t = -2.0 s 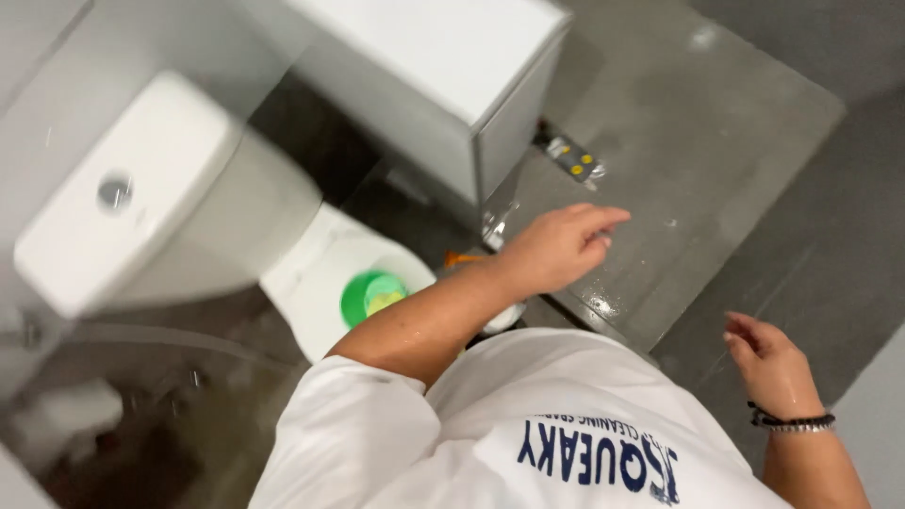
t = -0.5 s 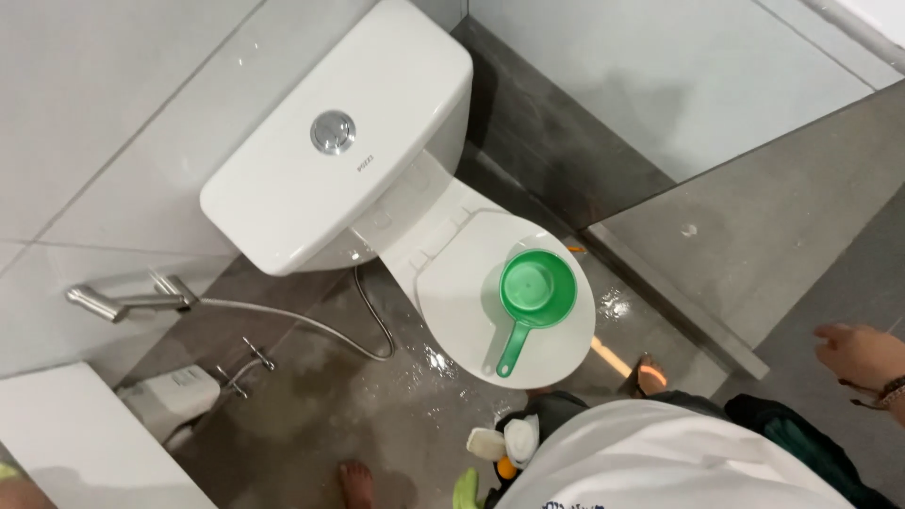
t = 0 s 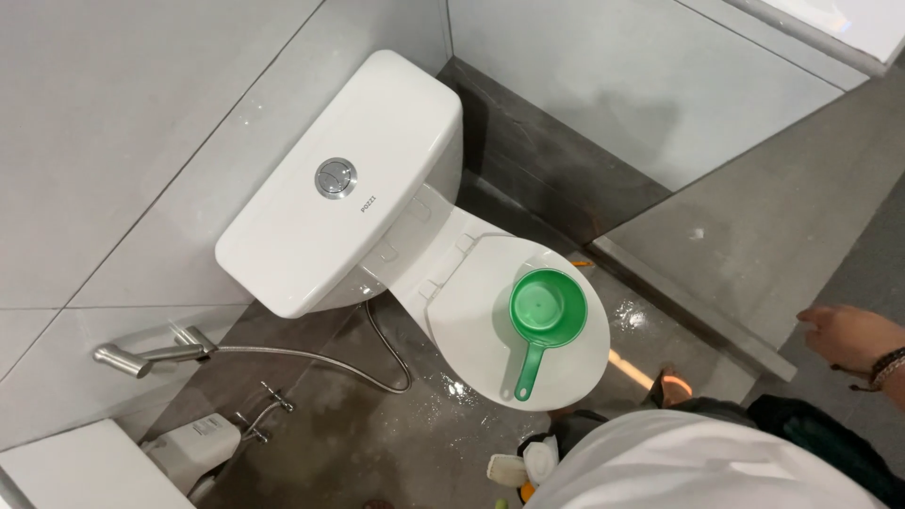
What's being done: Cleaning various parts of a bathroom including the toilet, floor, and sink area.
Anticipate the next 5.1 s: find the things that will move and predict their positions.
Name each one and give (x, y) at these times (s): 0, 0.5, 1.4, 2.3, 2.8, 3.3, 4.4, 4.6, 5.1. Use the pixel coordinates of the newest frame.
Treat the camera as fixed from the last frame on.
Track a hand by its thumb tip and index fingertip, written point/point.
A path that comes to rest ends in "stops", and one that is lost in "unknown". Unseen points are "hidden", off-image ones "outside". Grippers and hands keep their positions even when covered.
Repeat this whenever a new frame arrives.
right hand: (817, 334)/(818, 320) (642, 281)/(611, 251) outside outside outside outside outside outside outside

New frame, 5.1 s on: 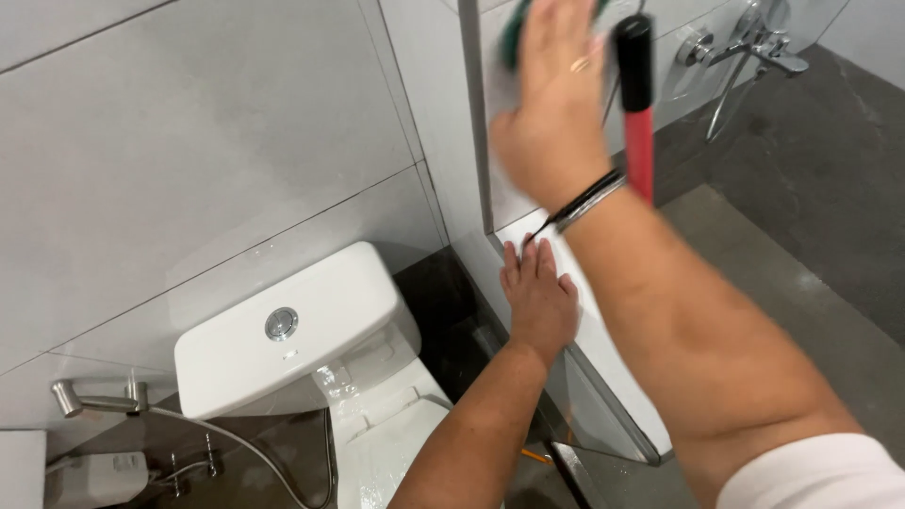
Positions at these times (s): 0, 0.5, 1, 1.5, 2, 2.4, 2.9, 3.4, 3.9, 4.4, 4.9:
dark green scouring pad: (520, 31) (522, 23) (591, 15) (534, 30) (570, 11) (540, 23) outside (539, 164) (560, 172) (511, 165) (539, 181)
left hand: (564, 277)/(541, 241) (562, 279)/(537, 244) (566, 279)/(537, 243) (564, 279)/(538, 243) (565, 277)/(538, 241) (565, 280)/(544, 244) (566, 281)/(540, 245) (587, 295)/(559, 237) (569, 291)/(547, 243) (554, 274)/(525, 236) (560, 278)/(532, 241)
right hand: (530, 95)/(544, 4) (531, 84)/outside (561, 42)/(574, 13) (519, 81)/outside (549, 37)/(563, 23) (499, 98)/outside (516, 65)/outside (497, 206)/(552, 148) (523, 196)/(554, 167) (480, 182)/(539, 159) (526, 192)/(546, 170)

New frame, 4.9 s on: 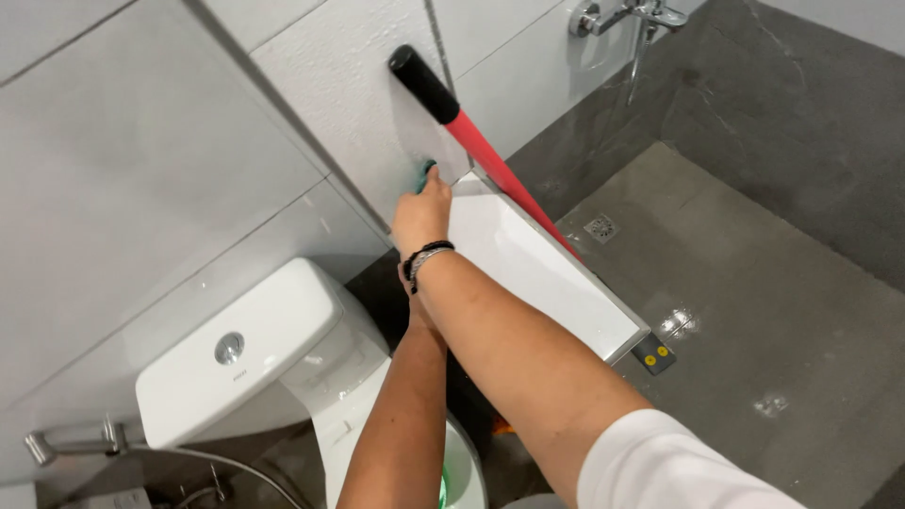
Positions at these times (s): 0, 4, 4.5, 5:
dark green scouring pad: (424, 175) hidden (300, 459) outside
left hand: (464, 262)/(433, 231) outside outside outside

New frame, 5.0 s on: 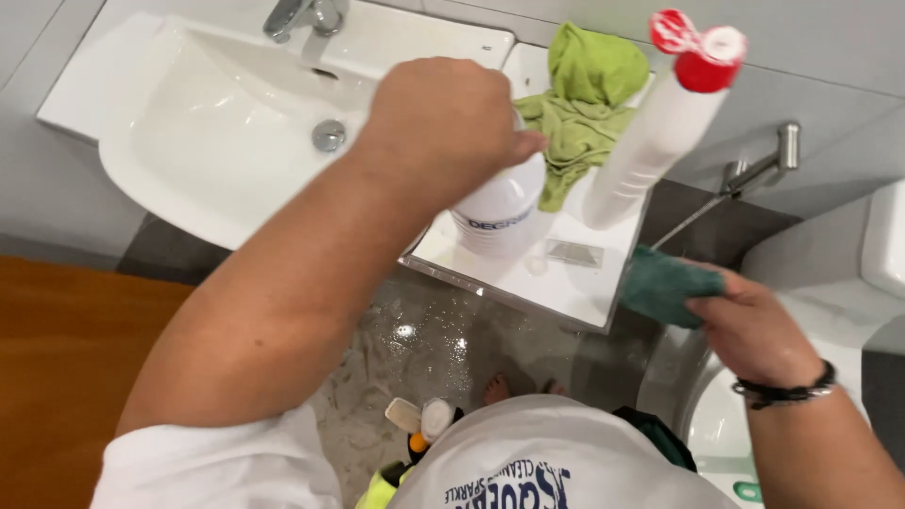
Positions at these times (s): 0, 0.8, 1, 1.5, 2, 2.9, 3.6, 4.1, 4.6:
dark green scouring pad: (667, 287) (592, 152) hidden hidden hidden hidden hidden hidden (477, 162)
white degreaser bottle: (498, 198) (548, 223) (560, 237) (537, 235) (557, 227) hidden hidden (490, 150) (450, 354)
small metal scraper blade: (574, 253) hidden hidden hidden (577, 251) outside outside hidden hidden
left hand: (539, 146)/(482, 128) (536, 189)/(510, 122) (485, 159)/(538, 139) (538, 164)/(538, 116) (536, 172)/(561, 164) unknown
right hand: (695, 303)/(673, 270) (582, 157)/(607, 113) (564, 199)/(600, 159) (480, 211)/(515, 173) (587, 270)/(597, 239) outside outside outside outside

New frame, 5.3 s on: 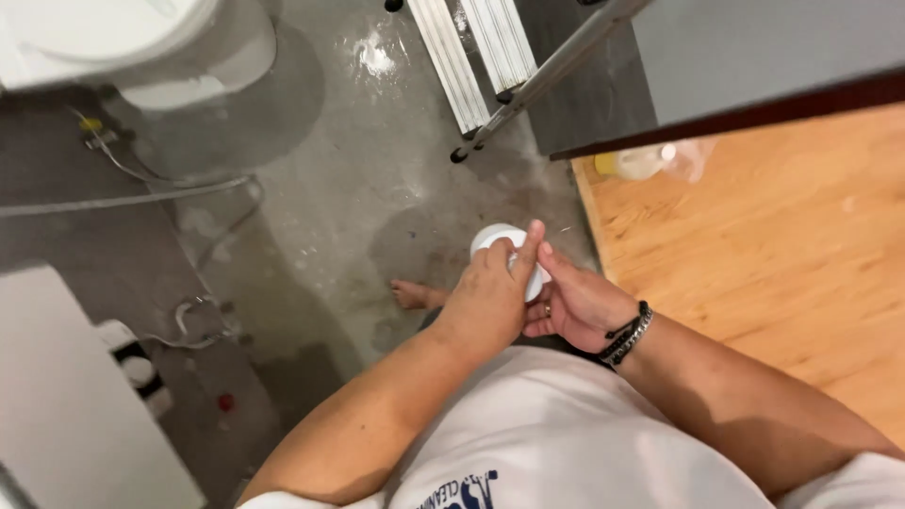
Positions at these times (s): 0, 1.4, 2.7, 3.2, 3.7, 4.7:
white degreaser bottle: (506, 257) (618, 191) hidden hidden hidden hidden
left hand: (527, 301)/(534, 223) (358, 359)/(333, 350) outside unknown
right hand: (544, 242)/(511, 263) (629, 205)/(650, 189) (423, 37)/(404, 29) outside outside outside

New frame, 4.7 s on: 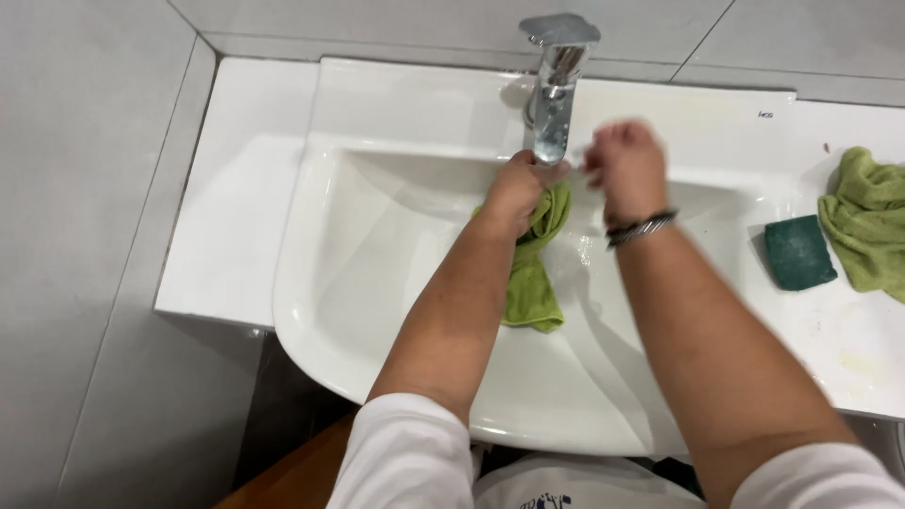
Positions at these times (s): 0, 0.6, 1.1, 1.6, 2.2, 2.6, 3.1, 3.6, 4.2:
bright lime green cloth: (534, 254) (513, 248) (534, 214) (493, 223) (524, 246) (514, 247) (514, 229) (495, 227) (521, 232)
left hand: (556, 168)/(550, 161) (534, 203)/(523, 169) (511, 155)/(524, 156) (490, 182)/(514, 199) (516, 176)/(536, 188) (537, 178)/(552, 200) (528, 182)/(526, 185) (465, 191)/(494, 201) (517, 185)/(534, 189)
right hand: (586, 149)/(586, 136) (541, 148)/(537, 145) (576, 228)/(594, 200) (461, 251)/(468, 244) (514, 204)/(522, 194) (482, 216)/(502, 227) (531, 206)/(513, 175) (473, 241)/(481, 209) (536, 191)/(545, 201)

